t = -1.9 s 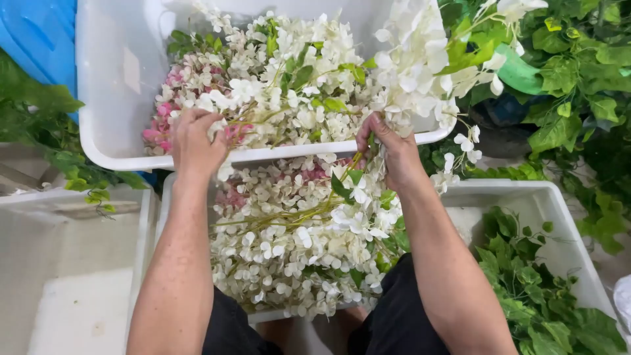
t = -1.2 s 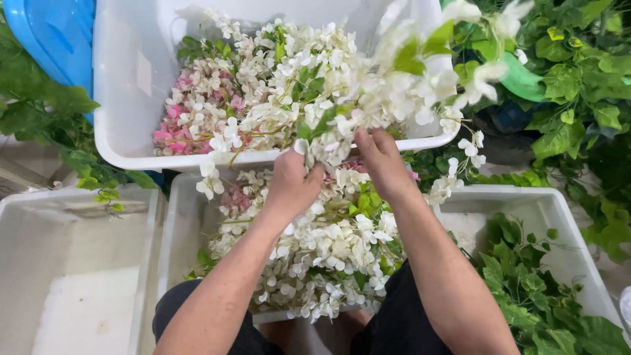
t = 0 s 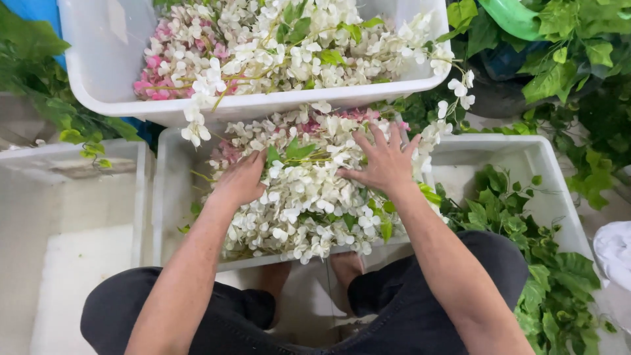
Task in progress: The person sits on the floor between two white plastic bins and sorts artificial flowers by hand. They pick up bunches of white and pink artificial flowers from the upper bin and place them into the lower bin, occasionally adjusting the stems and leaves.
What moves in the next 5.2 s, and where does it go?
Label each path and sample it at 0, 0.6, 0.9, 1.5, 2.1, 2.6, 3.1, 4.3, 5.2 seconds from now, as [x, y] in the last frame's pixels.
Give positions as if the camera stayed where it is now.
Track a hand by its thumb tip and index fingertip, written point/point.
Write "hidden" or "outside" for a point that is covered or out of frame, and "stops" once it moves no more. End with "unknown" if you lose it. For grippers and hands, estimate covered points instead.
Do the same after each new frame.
white artificial flower sprig: [325, 177] [320, 193] [320, 196] [319, 202] [318, 186] [324, 180] stops
white artificial flower sprig: [294, 30] [294, 30] [294, 30] [294, 30] [294, 30] [294, 30] [294, 30] [294, 30] [303, 44]
left hand: [269, 189]/[266, 158] [302, 221]/[286, 171] [304, 213]/[287, 172] [302, 207]/[290, 167] [300, 216]/[280, 165] [319, 136]/[299, 89] [296, 81]/[278, 57] [257, 90]/[253, 79] [258, 96]/[259, 86]
right hand: [341, 173]/[355, 135] [342, 215]/[344, 154] [342, 210]/[343, 155] [340, 209]/[348, 169] [340, 207]/[348, 143] [322, 137]/[339, 82] [306, 81]/[316, 44] [285, 94]/[294, 58] [402, 46]/[390, 51]

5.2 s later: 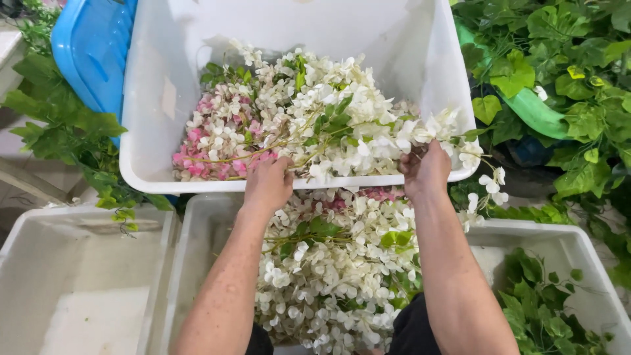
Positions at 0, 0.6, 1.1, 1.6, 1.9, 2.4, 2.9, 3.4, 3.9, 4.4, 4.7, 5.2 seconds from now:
white artificial flower sprig: [337, 130] [337, 121] [308, 71] [325, 93] [326, 95] [352, 82] [346, 97] [324, 87] [316, 88] [332, 85] [331, 75] [294, 72]
leafy white artificial flower sprig: hidden hidden hidden [344, 125] [347, 122] [405, 93] [383, 115] [355, 109] [347, 113] [366, 108] [360, 112] [368, 115]
left hand: [291, 176]/[292, 166] [292, 166]/[299, 158] [244, 134]/[250, 125] [332, 190]/[332, 181] [324, 191]/[327, 182] [311, 180]/[311, 167] [315, 184]/[313, 182] [309, 178]/[306, 172] [280, 162]/[272, 155] [273, 146]/[279, 144] [282, 127]/[291, 114] [234, 123]/[232, 103]
right hand: [436, 142]/[423, 146] [398, 149]/[432, 113] [358, 162]/[362, 139] [331, 165]/[329, 153] [355, 156]/[349, 151] [426, 133]/[410, 124] [383, 155]/[371, 150] [390, 146]/[387, 144] [376, 165]/[370, 166] [371, 162]/[354, 161] [366, 168]/[347, 164] [386, 156]/[369, 158]

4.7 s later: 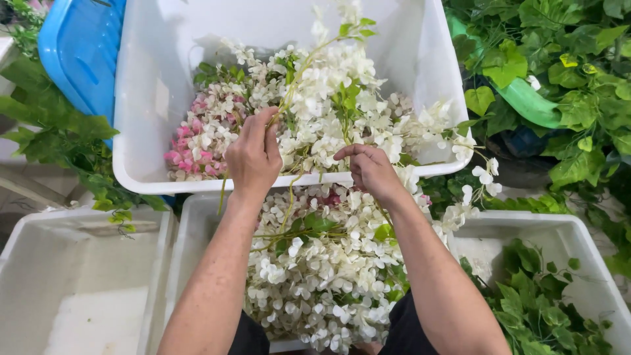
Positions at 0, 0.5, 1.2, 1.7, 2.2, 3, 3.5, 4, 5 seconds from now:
white artificial flower sprig: [317, 71] [280, 69] [215, 59] [330, 86] [337, 78] [357, 79] [356, 98] [360, 101] [376, 97]
leafy white artificial flower sprig: [348, 106] [357, 109] [356, 117] [366, 125] [362, 123] [356, 117] [361, 130] stops
left hand: [270, 124]/[278, 111] [220, 122]/[218, 102] [229, 135]/[232, 122] [267, 139]/[272, 132] [269, 146]/[271, 157] [275, 148]/[266, 162] [275, 153]/[265, 179] [274, 167]/[267, 192] [296, 158]/[293, 160]
right hand: [355, 162]/[337, 159] [377, 150]/[360, 152] [368, 155]/[360, 143] [362, 160]/[362, 153] [363, 138]/[378, 127] [368, 126]/[365, 115] [380, 133]/[427, 112] [382, 123]/[462, 99] [388, 119]/[405, 93]

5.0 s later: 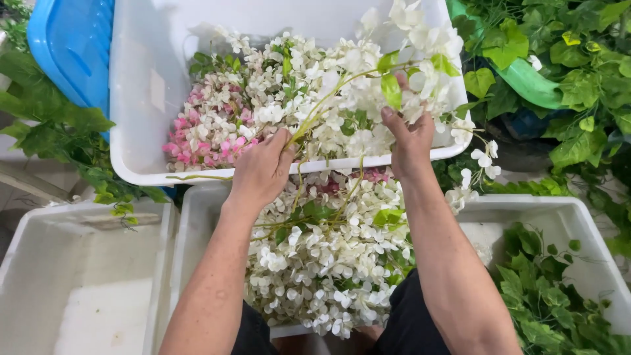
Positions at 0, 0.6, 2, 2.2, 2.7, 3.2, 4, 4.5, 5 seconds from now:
white artificial flower sprig: [370, 84] [377, 86] [252, 84] [231, 84] [209, 99] [225, 100] [298, 124] [330, 162] [346, 187]
leafy white artificial flower sprig: [353, 122] hidden [319, 105] [315, 104] [364, 92] [361, 120] stops
left hand: [290, 149]/[288, 151] [290, 148]/[287, 154] [282, 138]/[288, 149] [274, 130]/[283, 153] [256, 135]/[274, 151] [266, 127]/[262, 127] [305, 161]/[289, 195] [296, 212]/[292, 188] [261, 211]/[253, 209]
right hand: [382, 106]/[399, 79] [369, 116]/[377, 90] [316, 177]/[312, 140] [325, 162]/[317, 137] [348, 154]/[361, 118] [316, 187]/[299, 158] [326, 139]/[355, 113] [335, 138]/[342, 149] [385, 171]/[398, 169]

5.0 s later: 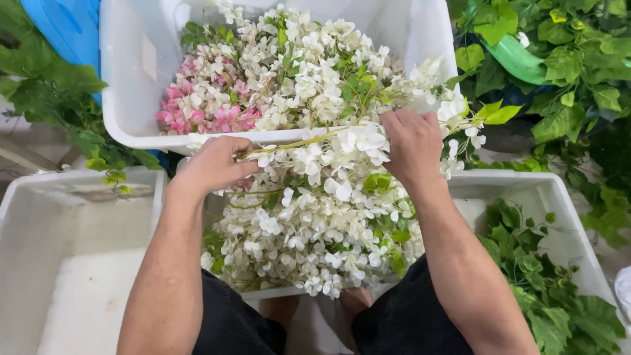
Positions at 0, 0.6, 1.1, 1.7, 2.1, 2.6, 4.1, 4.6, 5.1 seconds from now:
white artificial flower sprig: [340, 148] [332, 219] [333, 212] [327, 196] [327, 192] [336, 215] [330, 181] stops
leafy white artificial flower sprig: [357, 84] [357, 84] [357, 84] [357, 84] [357, 84] [357, 84] [355, 79] outside outside
left hand: [258, 169]/[250, 168] [280, 221]/[264, 204] [321, 242]/[315, 190] [316, 230]/[314, 187] [318, 227]/[315, 185] [323, 239]/[313, 185] [320, 143]/[311, 130] [308, 134]/[297, 124] [306, 112]/[303, 102]
right hand: [378, 134]/[390, 131] [366, 209]/[371, 177] [345, 222]/[358, 197] [341, 220]/[357, 205] [346, 216]/[357, 203] [349, 218]/[358, 188] [339, 119]/[341, 119] [384, 88]/[371, 65] [340, 110]/[333, 76]

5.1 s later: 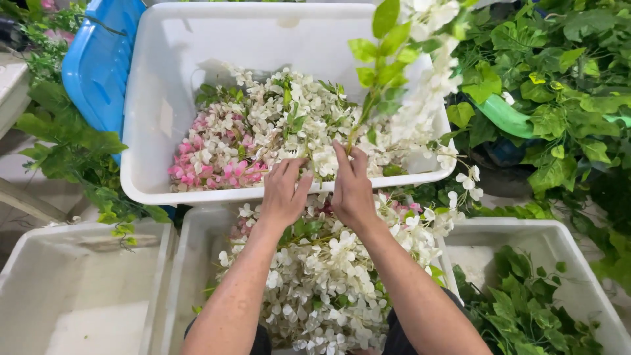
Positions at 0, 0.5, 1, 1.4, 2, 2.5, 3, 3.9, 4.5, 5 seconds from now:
leafy white artificial flower sprig: [399, 69] [303, 114] [345, 127] [350, 141] [360, 156] [347, 148] [322, 124] [361, 114] [316, 122] [349, 197]
left hand: [310, 171]/[308, 160] [288, 171]/[294, 163] [280, 185]/[295, 185] [273, 190]/[274, 201] [270, 187]/[263, 207] [263, 186]/[244, 204] [250, 177]/[235, 199] [337, 209]/[307, 177] [300, 196]/[304, 201] [297, 237]/[302, 211]
right hand: [342, 170]/[335, 140] [293, 222]/[280, 193] [360, 166]/[392, 128] [379, 163]/[388, 141] [400, 151]/[423, 129] [448, 145]/[423, 126] [351, 182]/[368, 160] [346, 190]/[345, 157] [347, 177]/[366, 139] [375, 184]/[348, 170]

